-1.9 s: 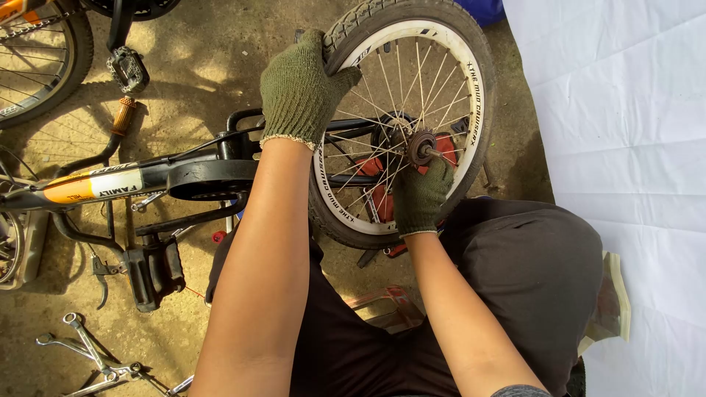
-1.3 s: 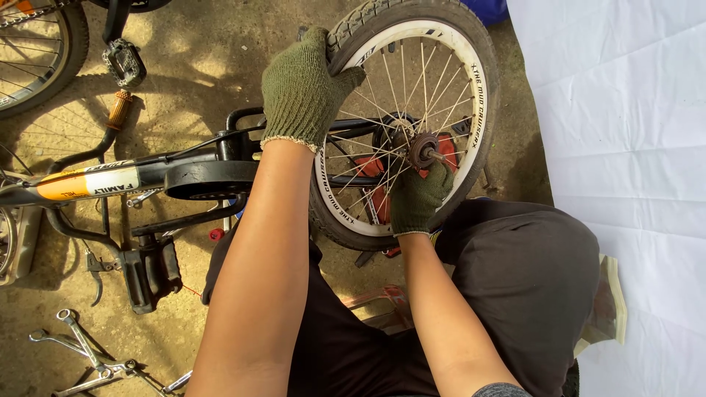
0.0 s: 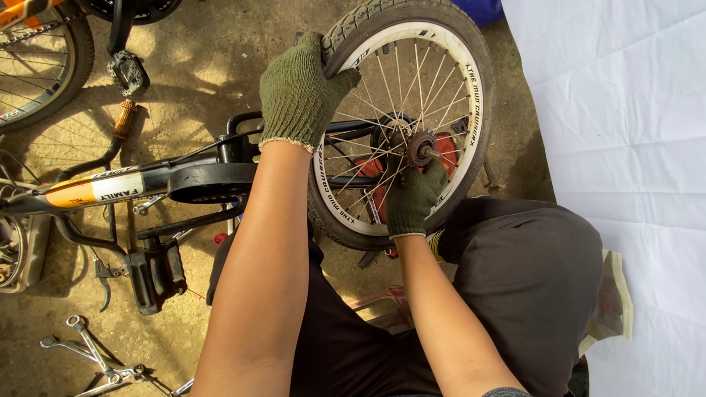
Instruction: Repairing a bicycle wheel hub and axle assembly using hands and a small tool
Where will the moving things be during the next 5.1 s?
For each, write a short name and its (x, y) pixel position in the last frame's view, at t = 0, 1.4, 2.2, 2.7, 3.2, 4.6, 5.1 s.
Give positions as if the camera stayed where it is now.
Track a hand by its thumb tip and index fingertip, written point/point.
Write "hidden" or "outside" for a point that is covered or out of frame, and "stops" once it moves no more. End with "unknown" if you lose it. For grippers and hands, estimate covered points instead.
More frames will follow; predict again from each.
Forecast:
left hand: (356, 74)/(325, 61) (357, 73)/(325, 59) (361, 72)/(330, 59) (361, 70)/(330, 54) (360, 70)/(330, 50) (356, 65)/(325, 46) (358, 66)/(329, 41)
right hand: (396, 160)/(410, 155) (423, 188)/(426, 185) (392, 199)/(399, 157) (396, 197)/(394, 168) (386, 190)/(384, 184) (383, 188)/(393, 164) (404, 170)/(393, 169)

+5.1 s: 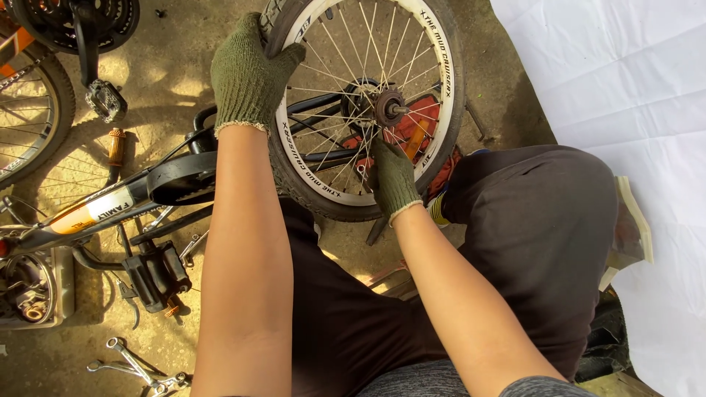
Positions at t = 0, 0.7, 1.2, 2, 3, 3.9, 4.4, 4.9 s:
right hand: (378, 140)/(370, 142) (404, 140)/(395, 122) (392, 122)/(389, 134) (394, 125)/(391, 125) (380, 158)/(376, 138) (375, 170)/(375, 124) (371, 169)/(377, 124) (372, 176)/(371, 134)

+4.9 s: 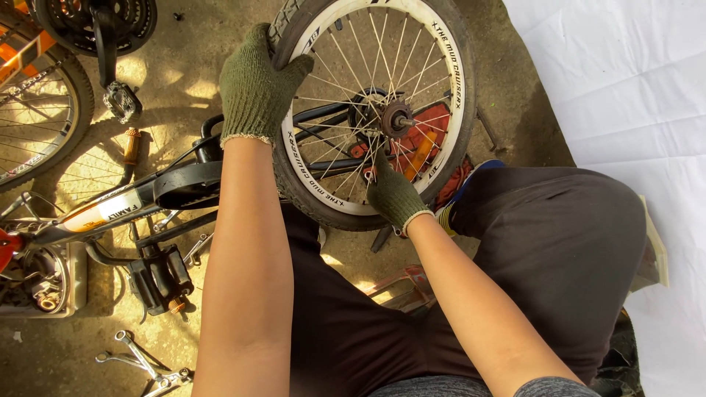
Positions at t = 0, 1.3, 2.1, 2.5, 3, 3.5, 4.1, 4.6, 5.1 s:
white-rimmed bicycle wheel: (374, 105) (373, 105) (373, 105) (373, 105) (371, 105) (374, 107) (374, 86) (372, 76) (366, 73)
right hand: (376, 187)/(377, 145) (378, 177)/(379, 150) (377, 150)/(379, 160) (377, 148)/(380, 149) (438, 144)/(438, 139) (407, 140)/(406, 141) (432, 124)/(433, 122) (380, 83)/(377, 85) (384, 80)/(393, 80)

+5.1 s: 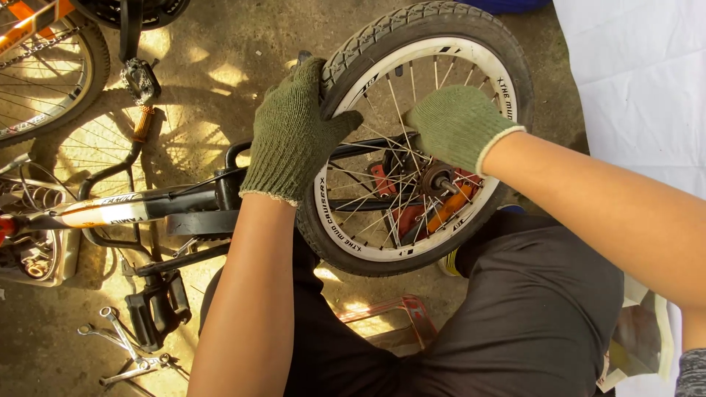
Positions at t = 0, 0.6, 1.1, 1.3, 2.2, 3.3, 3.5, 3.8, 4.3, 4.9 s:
right hand: (429, 136)/(438, 137) (424, 132)/(418, 127) (417, 135)/(422, 135) (424, 143)/(427, 143) (425, 143)/(424, 121) (425, 127)/(404, 120) (424, 125)/(400, 117) (424, 130)/(412, 117) (418, 135)/(401, 127) (425, 137)/(417, 130)

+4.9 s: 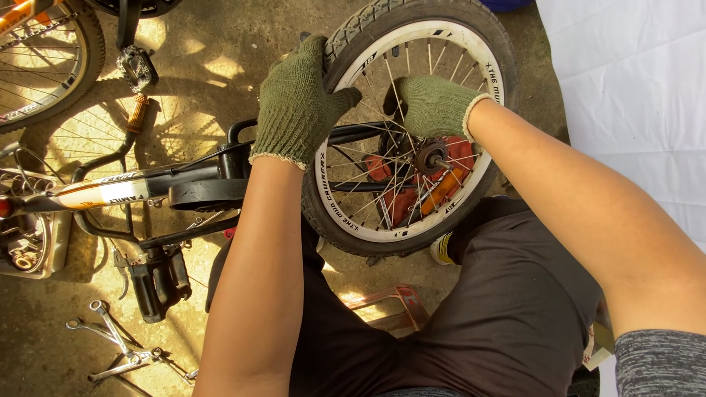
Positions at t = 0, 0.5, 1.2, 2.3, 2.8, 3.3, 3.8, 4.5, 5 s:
right hand: (415, 117)/(407, 112) (411, 115)/(397, 114) (402, 129)/(395, 110) (383, 148)/(376, 135) (376, 197)/(369, 193) (383, 162)/(373, 172) (385, 168)/(373, 175) (397, 191)/(398, 183) (395, 196)/(396, 177)

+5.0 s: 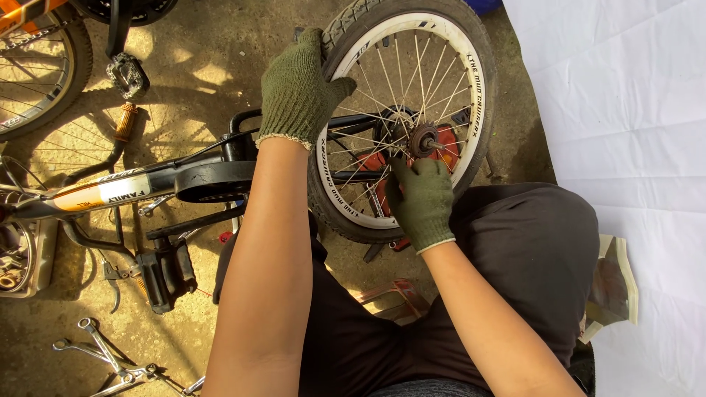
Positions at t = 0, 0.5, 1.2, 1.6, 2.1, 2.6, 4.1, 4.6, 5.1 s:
right hand: (393, 179)/(393, 160) (391, 150)/(394, 155) (389, 161)/(394, 155) (391, 167)/(384, 150) (388, 165)/(383, 155) (364, 191)/(354, 190) (382, 151)/(384, 159) (380, 153)/(383, 155) (377, 160)/(381, 159)

